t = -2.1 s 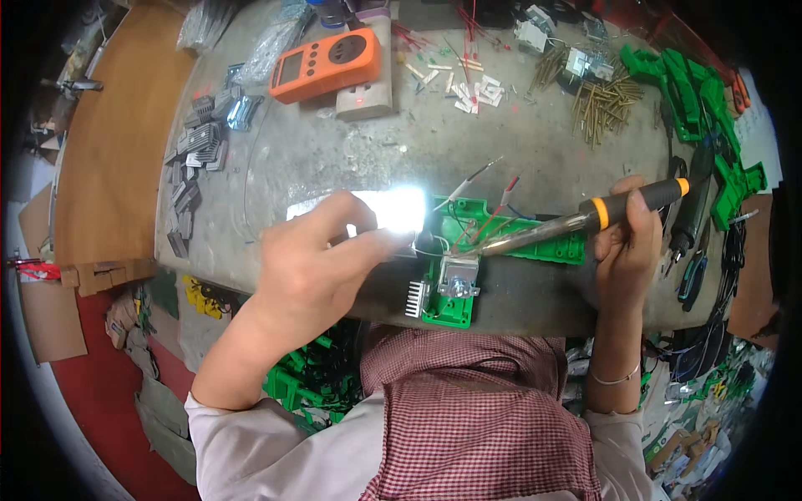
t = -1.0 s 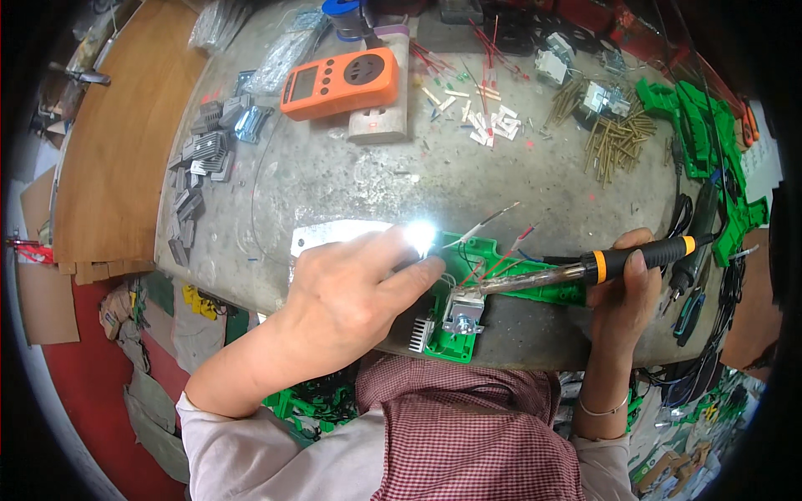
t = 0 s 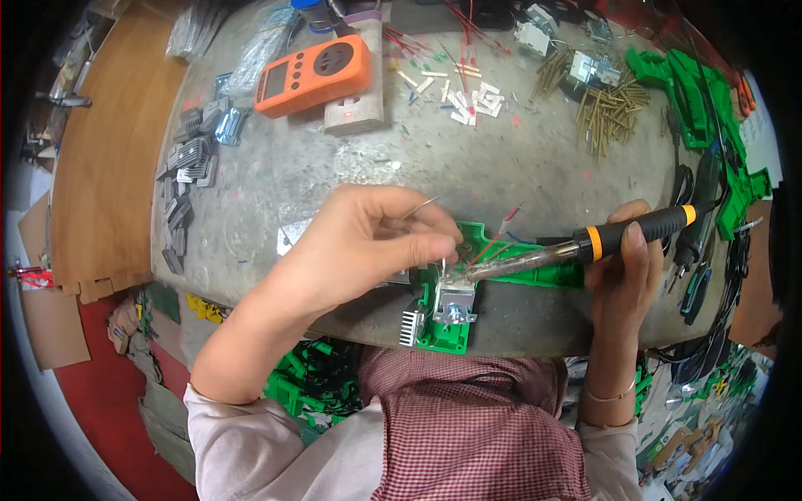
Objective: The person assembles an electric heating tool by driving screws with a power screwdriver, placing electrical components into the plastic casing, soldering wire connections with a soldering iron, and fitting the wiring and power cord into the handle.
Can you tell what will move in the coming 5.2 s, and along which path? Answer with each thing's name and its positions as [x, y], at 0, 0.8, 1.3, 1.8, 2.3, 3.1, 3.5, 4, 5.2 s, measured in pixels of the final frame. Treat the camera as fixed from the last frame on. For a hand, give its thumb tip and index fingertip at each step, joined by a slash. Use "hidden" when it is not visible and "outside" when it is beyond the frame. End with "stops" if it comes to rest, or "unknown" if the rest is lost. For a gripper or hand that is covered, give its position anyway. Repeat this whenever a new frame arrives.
black and orange soldering iron: [594, 243] [600, 246] [616, 247] [615, 249] [614, 250] [613, 250] [615, 250] [609, 248] [606, 248]
white sleeved wire: [420, 210] [449, 242] [452, 242] [452, 242] [453, 242] [452, 245] [454, 250] [450, 235] [450, 235]
left hand: [454, 238]/[456, 232] [456, 259]/[460, 229] [459, 258]/[461, 231] [457, 260]/[461, 230] [458, 259]/[461, 228] [455, 261]/[458, 231] [455, 267]/[461, 236] [406, 282]/[424, 271] [422, 279]/[431, 273]
right hand: [634, 220]/[610, 214] [641, 221]/[619, 218] [661, 223]/[637, 221] [658, 228]/[637, 224] [658, 228]/[634, 224] [658, 223]/[635, 224] [658, 228]/[636, 227] [650, 222]/[629, 219] [649, 222]/[625, 217]

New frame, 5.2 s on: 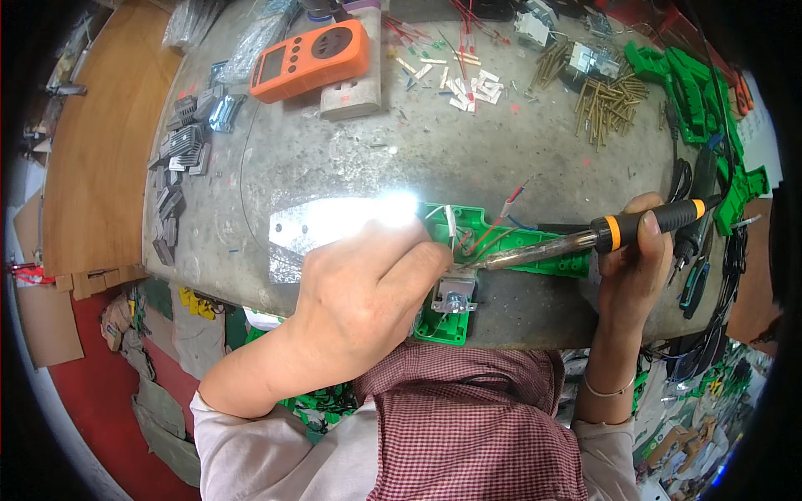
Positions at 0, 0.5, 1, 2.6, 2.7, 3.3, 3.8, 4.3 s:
black and orange soldering iron: [610, 233] [603, 231] [607, 228] [695, 94] outside outside outside outside
left hand: [420, 265]/[429, 258] [327, 135]/[331, 108] [479, 250]/[494, 216] [468, 260]/[487, 238] [466, 266]/[483, 242] [460, 258]/[477, 234] [464, 262]/[486, 235] [461, 265]/[482, 237]
right hand: [651, 209]/[627, 206] [644, 207]/[622, 203] [643, 206]/[622, 200] [725, 109]/[702, 94] outside [561, 133]/[565, 90] [454, 329]/[484, 270] [453, 328]/[476, 280]

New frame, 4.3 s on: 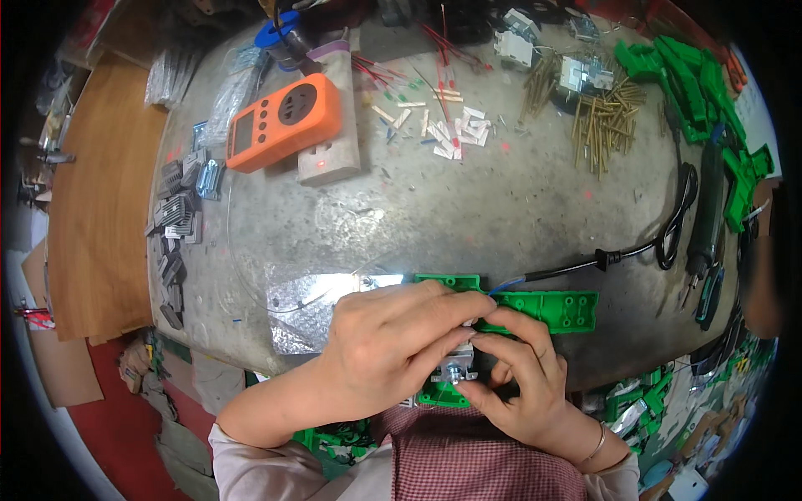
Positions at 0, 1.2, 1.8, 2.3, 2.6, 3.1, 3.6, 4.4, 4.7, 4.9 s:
white sleeved wire: hidden [443, 309] [441, 334] [441, 309] [441, 294] stops
left hand: [459, 330]/[478, 304] [435, 308]/[438, 286] [419, 325]/[433, 312] [424, 336]/[438, 331] [415, 404]/[439, 346] [429, 378]/[451, 347] [423, 375]/[446, 339] [450, 399]/[449, 353] [446, 404]/[449, 352] [444, 404]/[444, 352]
right hand: [458, 385]/[477, 339] [458, 380]/[475, 342] [456, 376]/[469, 346] [461, 376]/[472, 344] [463, 386]/[478, 342] [464, 376]/[470, 368] [473, 378]/[483, 366] [614, 303]/[604, 281] [606, 310]/[600, 290] [603, 304]/[596, 282]

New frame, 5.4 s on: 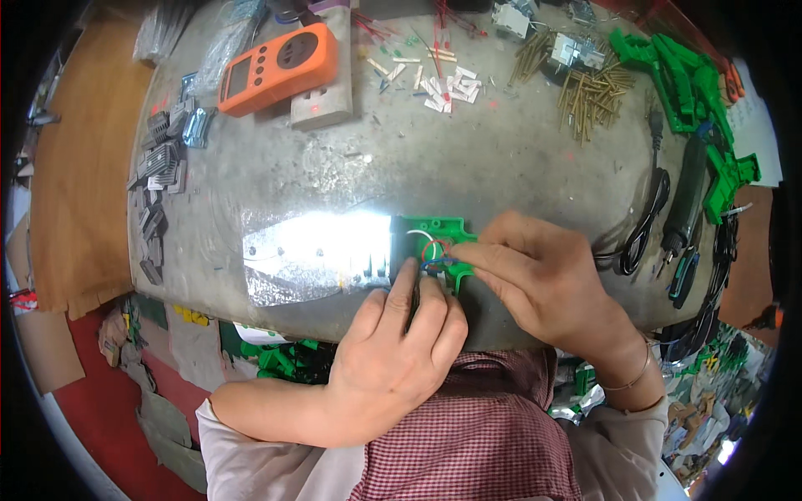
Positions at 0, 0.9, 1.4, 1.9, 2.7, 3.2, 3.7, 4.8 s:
green casing cover half: [679, 70] [679, 70] [679, 70] [679, 70] [731, 95] [679, 287] [657, 314] [467, 279]
left hand: [438, 332]/[442, 298] [436, 341]/[440, 308] [419, 345]/[428, 287] [422, 341]/[441, 257] [419, 336]/[455, 243] [446, 345]/[495, 250] [449, 312]/[474, 254] [405, 345]/[410, 301]
right hand: [485, 274]/[466, 250] [454, 273]/[421, 235] [431, 286]/[408, 216] [555, 203]/[549, 140] [741, 123]/[747, 124] [649, 260]/[636, 231] [583, 271]/[601, 252] [470, 307]/[452, 259]

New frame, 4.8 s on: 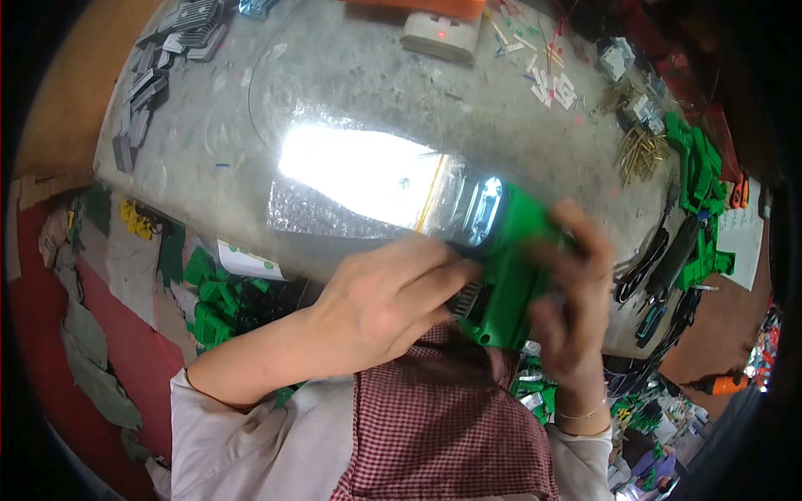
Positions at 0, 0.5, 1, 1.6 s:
green casing cover half: [516, 261] [538, 249] [537, 244] [501, 226]
left hand: [438, 312]/[467, 267] [456, 304]/[481, 266] [454, 299]/[480, 262] [472, 313]/[528, 243]
right hand: [523, 288]/[529, 237] [491, 322]/[499, 312] [495, 321]/[504, 311] [520, 328]/[514, 313]

